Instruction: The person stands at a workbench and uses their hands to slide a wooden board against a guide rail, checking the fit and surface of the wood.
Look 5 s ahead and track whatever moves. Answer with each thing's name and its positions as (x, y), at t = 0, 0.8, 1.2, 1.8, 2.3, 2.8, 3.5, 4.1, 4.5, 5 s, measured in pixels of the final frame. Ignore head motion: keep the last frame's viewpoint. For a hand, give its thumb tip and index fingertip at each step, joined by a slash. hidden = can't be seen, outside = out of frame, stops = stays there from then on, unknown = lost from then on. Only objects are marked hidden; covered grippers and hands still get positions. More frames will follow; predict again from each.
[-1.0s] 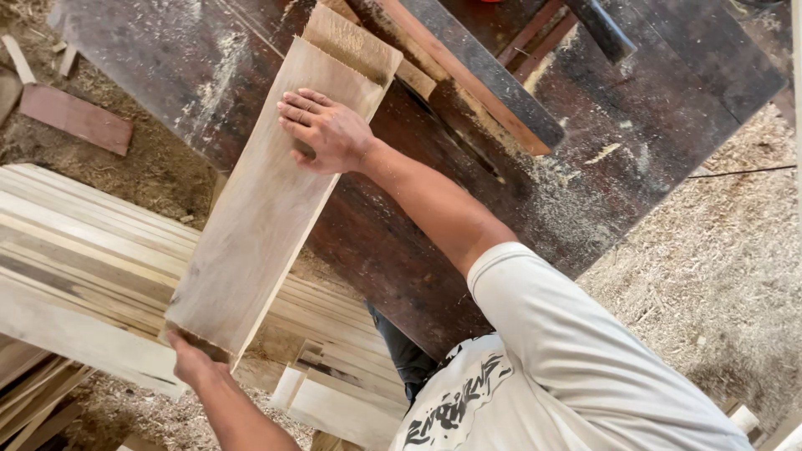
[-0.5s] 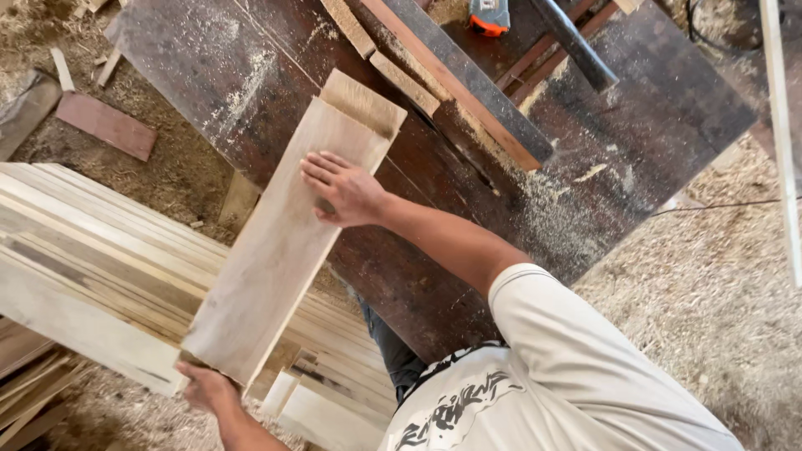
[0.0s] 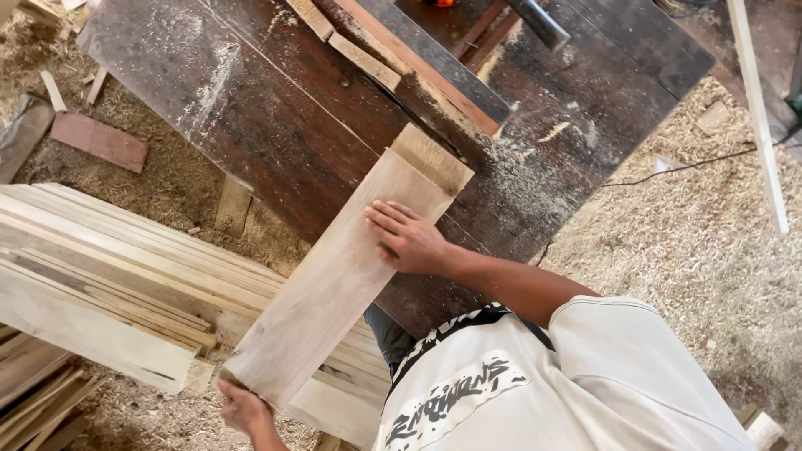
pale wooden board with tenoned ends: (341, 269) (355, 250) (356, 241) (354, 228) (349, 230) (348, 236) (338, 223) (313, 202) (295, 185) (284, 173)
left hand: (217, 382)/(249, 390) (232, 356)/(258, 361) (226, 348)/(251, 351) (214, 344)/(243, 349) (209, 347)/(237, 357) (211, 350)/(236, 354) (208, 336)/(234, 344) (182, 314)/(202, 321) (166, 305)/(185, 311) (160, 283)/(176, 292)
right hand: (382, 245)/(371, 221) (396, 204)/(386, 188) (391, 197)/(382, 181) (387, 189)/(378, 171) (384, 191)/(377, 172) (383, 200)/(378, 181) (367, 187)/(364, 169) (338, 166)/(335, 146) (315, 151)/(312, 132) (304, 133)/(304, 118)

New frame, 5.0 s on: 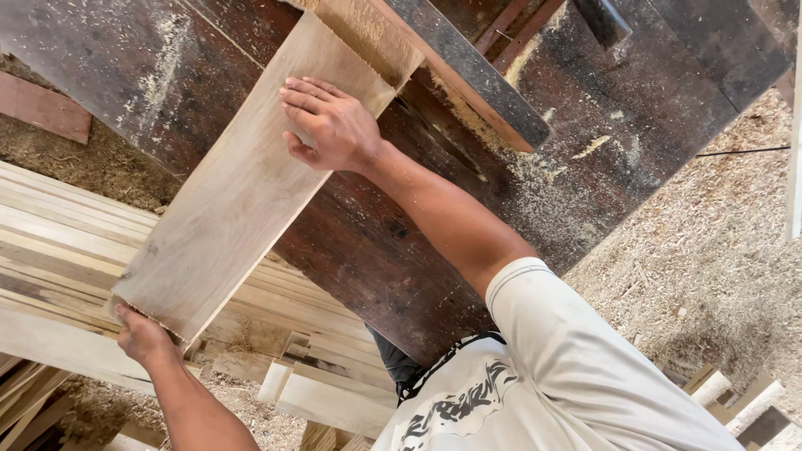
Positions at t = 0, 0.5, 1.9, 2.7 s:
pale wooden board with tenoned ends: (261, 165) (232, 165) (364, 338) (340, 357)
left hand: (116, 305)/(137, 304) (120, 301)/(153, 307) (388, 445)/(407, 432) (358, 450)/(379, 433)
right hand: (293, 129)/(290, 107) (241, 89)/(237, 77) (399, 306)/(405, 289) (344, 307)/(346, 286)

